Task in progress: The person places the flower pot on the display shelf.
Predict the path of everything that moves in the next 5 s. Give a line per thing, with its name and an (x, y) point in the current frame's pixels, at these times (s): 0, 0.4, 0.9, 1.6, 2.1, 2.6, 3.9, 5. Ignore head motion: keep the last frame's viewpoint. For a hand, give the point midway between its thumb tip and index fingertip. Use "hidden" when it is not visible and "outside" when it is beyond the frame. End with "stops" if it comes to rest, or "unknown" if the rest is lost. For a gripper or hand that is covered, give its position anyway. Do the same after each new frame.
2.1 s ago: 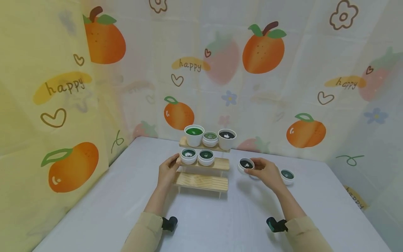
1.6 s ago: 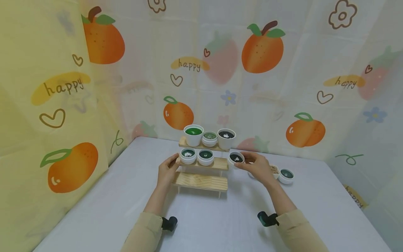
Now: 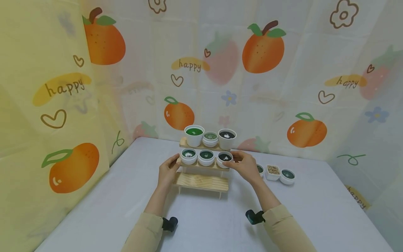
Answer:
right hand: (222, 157) (221, 156) (225, 157) (242, 158) (262, 157) (280, 162) (286, 174) (285, 175)

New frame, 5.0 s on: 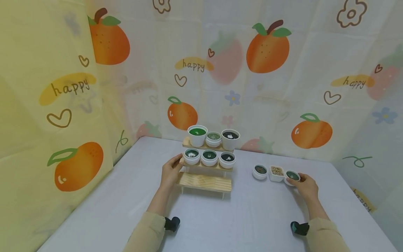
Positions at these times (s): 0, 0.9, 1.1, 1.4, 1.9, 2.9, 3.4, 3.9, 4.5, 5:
round white pot with teal top: (292, 178) (298, 172) (295, 172) (287, 170) (272, 169) (247, 177) (231, 179) (209, 179) (193, 176) (191, 175)
right hand: (289, 176) (295, 171) (292, 170) (284, 169) (268, 167) (243, 175) (226, 177) (205, 177) (189, 173) (187, 173)

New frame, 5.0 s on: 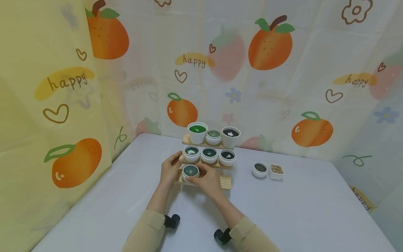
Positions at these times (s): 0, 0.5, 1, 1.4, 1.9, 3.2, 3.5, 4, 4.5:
right hand: (186, 171) (186, 171) (187, 170) (193, 173) (202, 172) (263, 159) (271, 160) (276, 165) (276, 168)

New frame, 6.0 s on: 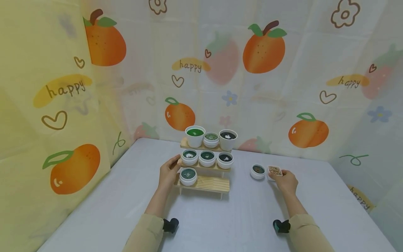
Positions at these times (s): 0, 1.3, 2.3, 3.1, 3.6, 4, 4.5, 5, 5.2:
square white pot with pebbles: (275, 173) (280, 167) (256, 168) (239, 178) (223, 180) (213, 179) (209, 177) stops
right hand: (271, 173) (277, 167) (253, 167) (236, 176) (221, 179) (209, 178) (205, 177) stops

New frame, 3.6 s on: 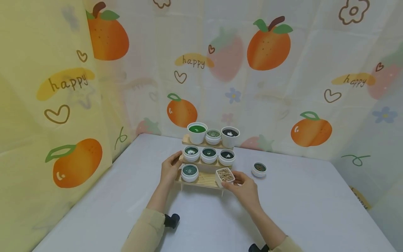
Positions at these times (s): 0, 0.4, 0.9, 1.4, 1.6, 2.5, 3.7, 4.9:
square white pot with pebbles: (225, 177) (214, 176) (210, 174) stops
right hand: (222, 176) (211, 175) (207, 174) (206, 173) (206, 174) (216, 170) (259, 160) (259, 167)

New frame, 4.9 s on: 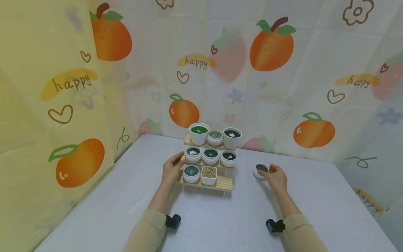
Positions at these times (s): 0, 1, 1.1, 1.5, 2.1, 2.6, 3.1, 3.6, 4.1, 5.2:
round white pot with green and brown top: (261, 171) (261, 170) (261, 170) (261, 170) (262, 171) (261, 166) (259, 165) (254, 168) (248, 172) (230, 177)
right hand: (261, 168) (260, 170) (260, 170) (260, 170) (260, 169) (259, 166) (257, 164) (251, 166) (245, 170) (227, 176)

